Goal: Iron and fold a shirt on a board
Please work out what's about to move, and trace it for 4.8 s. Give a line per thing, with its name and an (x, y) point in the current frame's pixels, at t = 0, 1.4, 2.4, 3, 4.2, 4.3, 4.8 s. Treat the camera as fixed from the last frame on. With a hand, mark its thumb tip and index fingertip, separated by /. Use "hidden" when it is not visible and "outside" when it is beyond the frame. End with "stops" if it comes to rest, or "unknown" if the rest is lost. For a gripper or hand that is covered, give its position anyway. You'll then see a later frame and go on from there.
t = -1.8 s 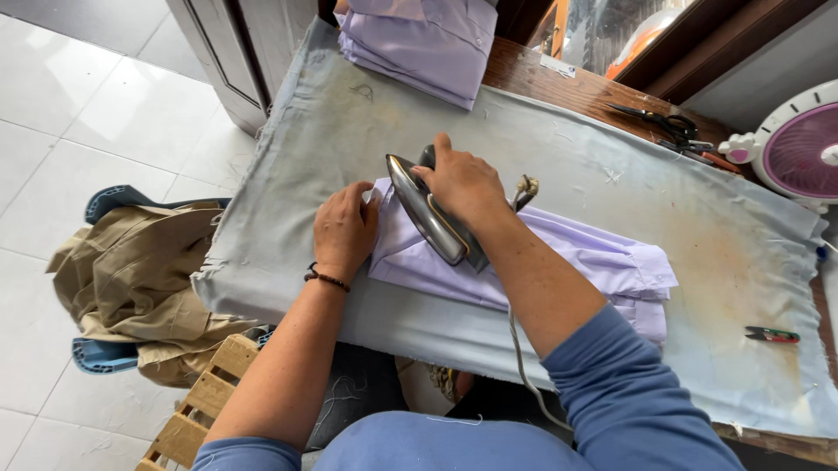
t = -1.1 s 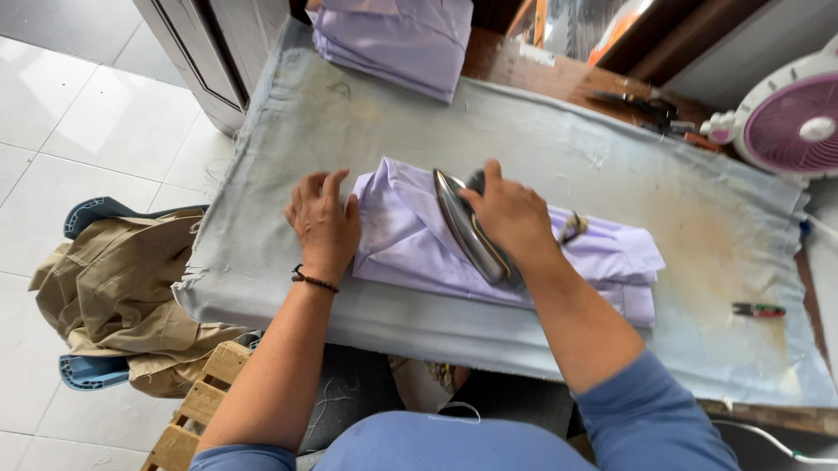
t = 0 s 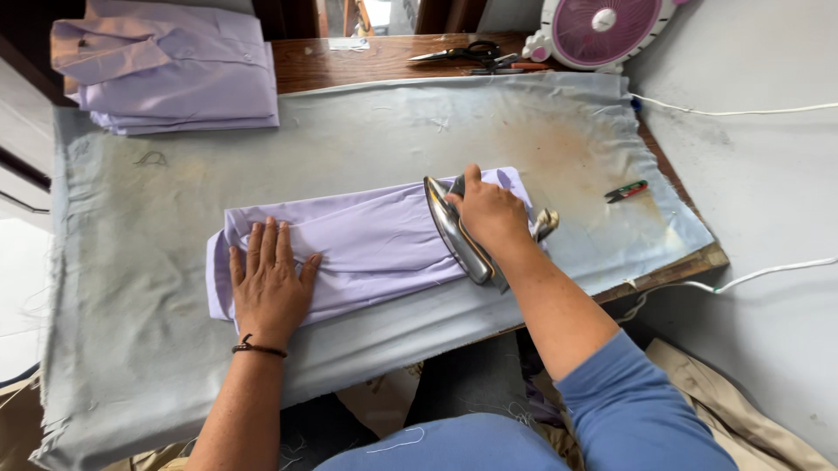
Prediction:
grey and chrome clothes iron: (467, 232) (567, 191) stops
lavender collared shirt: (371, 246) (386, 249) (476, 206) (483, 203) (463, 226) (462, 228) (425, 260)
left hand: (320, 257)/(283, 227) (223, 279)/(200, 292) (504, 196)/(503, 163) (506, 210)/(479, 166) (401, 197)/(389, 190) (401, 200)/(389, 193) (380, 320)/(367, 321)
right hand: (449, 195)/(472, 188) (377, 202)/(371, 162) (547, 133)/(498, 111) (562, 153)/(513, 144) (466, 205)/(479, 177) (464, 205)/(478, 177) (482, 221)/(495, 245)

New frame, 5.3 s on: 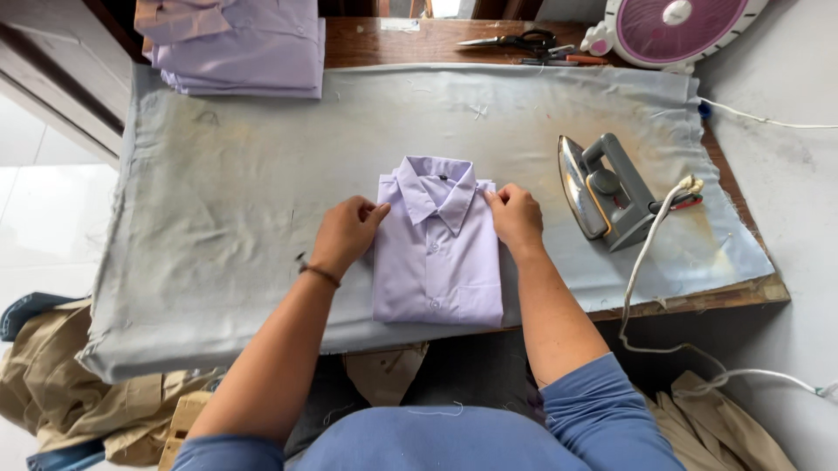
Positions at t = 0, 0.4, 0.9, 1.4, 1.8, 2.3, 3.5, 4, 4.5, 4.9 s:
grey and chrome clothes iron: (605, 191) (605, 191) (605, 191) (605, 191) (601, 191) (511, 239) (430, 283) (401, 298) (404, 252) (394, 203)
lavender collared shirt: (437, 243) (434, 226) (428, 220) (431, 219) (437, 222) (430, 221) stops
left hand: (387, 208)/(374, 214) (382, 181)/(375, 186) (423, 223)/(415, 183) (395, 296)/(378, 303) (394, 293)/(375, 279) (390, 293)/(375, 275) (382, 302)/(366, 279) (341, 306)/(330, 292) (387, 333)/(384, 296) (389, 331)/(388, 304)
right hand: (490, 193)/(495, 203) (465, 166)/(467, 168) (422, 221)/(440, 181) (428, 270)/(427, 232) (596, 161)/(624, 136) (519, 191)/(526, 180) (421, 273)/(430, 245) (386, 286)/(392, 263) (387, 229)/(396, 203) (368, 178)/(376, 161)

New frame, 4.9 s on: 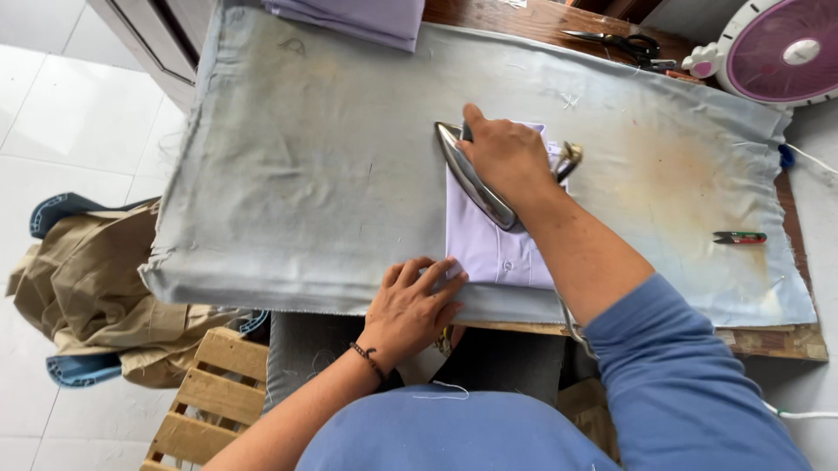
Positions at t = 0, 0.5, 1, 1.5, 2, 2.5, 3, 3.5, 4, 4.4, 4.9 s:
grey and chrome clothes iron: (487, 177) (541, 205) (555, 181) (611, 213) (651, 216) stops
lavender collared shirt: (500, 209) (500, 209) (500, 209) (500, 209) (500, 209) (500, 209) (510, 202) (510, 214) (430, 13) outside outside
left hand: (462, 305)/(464, 278) (461, 306)/(464, 277) (467, 300)/(472, 274) (466, 307)/(471, 275) (465, 308)/(466, 257) (474, 279)/(457, 244) (495, 177)/(473, 172) (495, 167)/(492, 159) outside outside outside
right hand: (463, 145)/(474, 129) (538, 157)/(561, 147) (570, 133)/(600, 123) (629, 171)/(664, 172) (570, 223)/(587, 190) (566, 226)/(574, 209) (540, 200)/(552, 197) (554, 205)/(553, 191) (492, 96)/(492, 79) outside outside

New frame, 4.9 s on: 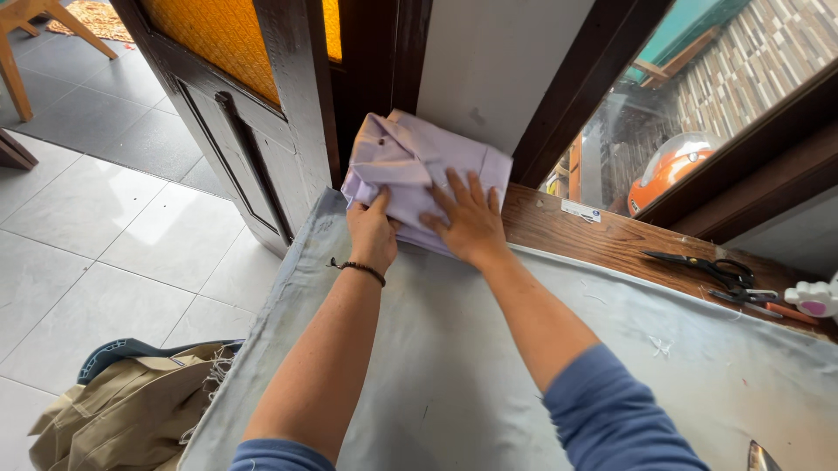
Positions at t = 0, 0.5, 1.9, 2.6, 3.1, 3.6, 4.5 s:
lavender collared shirt: hidden hidden (270, 428) outside (103, 446) outside outside
left hand: (388, 186)/(380, 186) (411, 459)/(394, 399) (282, 442)/(281, 438) outside outside outside outside
right hand: (421, 216)/(428, 185) (419, 321)/(445, 287) outside outside (72, 467)/(111, 396) unknown

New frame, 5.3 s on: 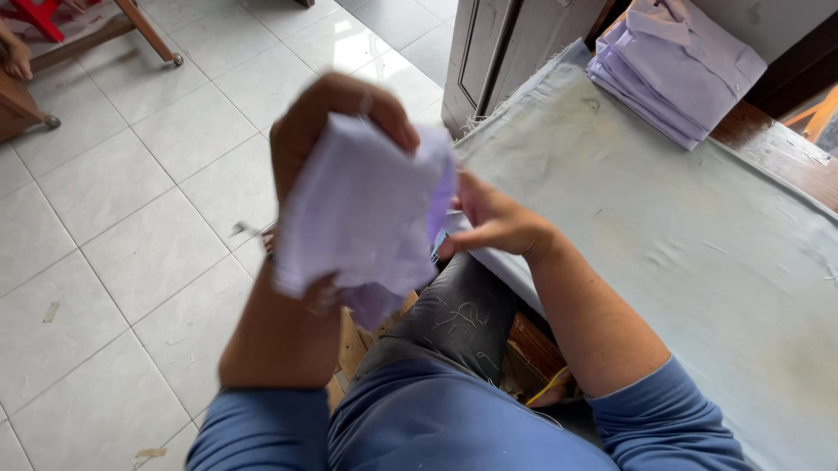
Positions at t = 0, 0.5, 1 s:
lavender collared shirt: (367, 212) (570, 213) (749, 274)
left hand: (369, 149)/(407, 128) (516, 45)/outside (533, 133)/(537, 105)
right hand: (447, 252)/(422, 177) (649, 388)/(647, 356) outside

